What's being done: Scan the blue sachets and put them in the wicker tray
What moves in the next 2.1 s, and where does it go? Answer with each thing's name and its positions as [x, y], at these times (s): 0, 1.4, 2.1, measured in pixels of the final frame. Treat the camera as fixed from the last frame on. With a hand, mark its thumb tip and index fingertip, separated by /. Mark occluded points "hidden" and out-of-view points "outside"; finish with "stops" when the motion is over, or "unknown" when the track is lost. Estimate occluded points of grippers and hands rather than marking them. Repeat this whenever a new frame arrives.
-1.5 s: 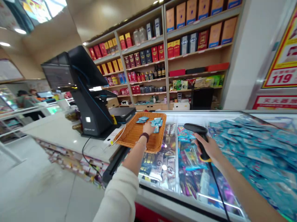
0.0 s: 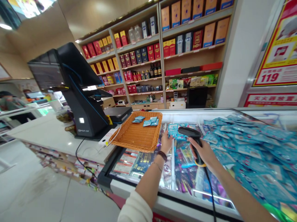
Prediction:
black and yellow barcode scanner: [194, 135] [285, 135] outside
blue sachet: [173, 131] [194, 127] hidden
left hand: [174, 134]/[173, 133] [194, 127]/[191, 129] [211, 121]/[207, 117]
right hand: [188, 138]/[191, 146] [267, 134]/[268, 143] outside

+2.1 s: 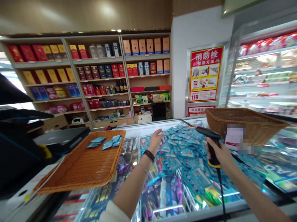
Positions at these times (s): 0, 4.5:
black and yellow barcode scanner: [213, 137] [194, 140]
blue sachet: [108, 145] [154, 141]
left hand: [165, 133]/[162, 130] [155, 144]/[153, 144]
right hand: [204, 137]/[207, 143] [188, 142]/[190, 147]

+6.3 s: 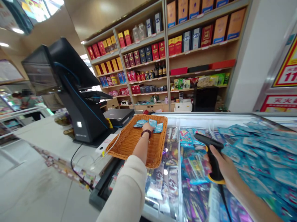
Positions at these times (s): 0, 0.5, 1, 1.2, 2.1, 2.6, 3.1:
black and yellow barcode scanner: [213, 146] [217, 149] [221, 153] [220, 154] outside hidden [246, 147]
blue sachet: hidden [178, 130] [188, 142] [188, 143] [231, 147] hidden hidden

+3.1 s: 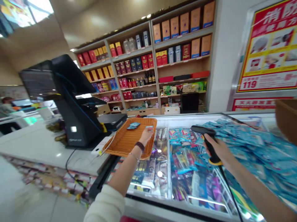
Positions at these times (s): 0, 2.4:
black and yellow barcode scanner: [208, 134] [188, 140]
left hand: [153, 132]/[154, 129] [169, 144]/[167, 142]
right hand: [202, 134]/[206, 142] [184, 144]/[187, 150]

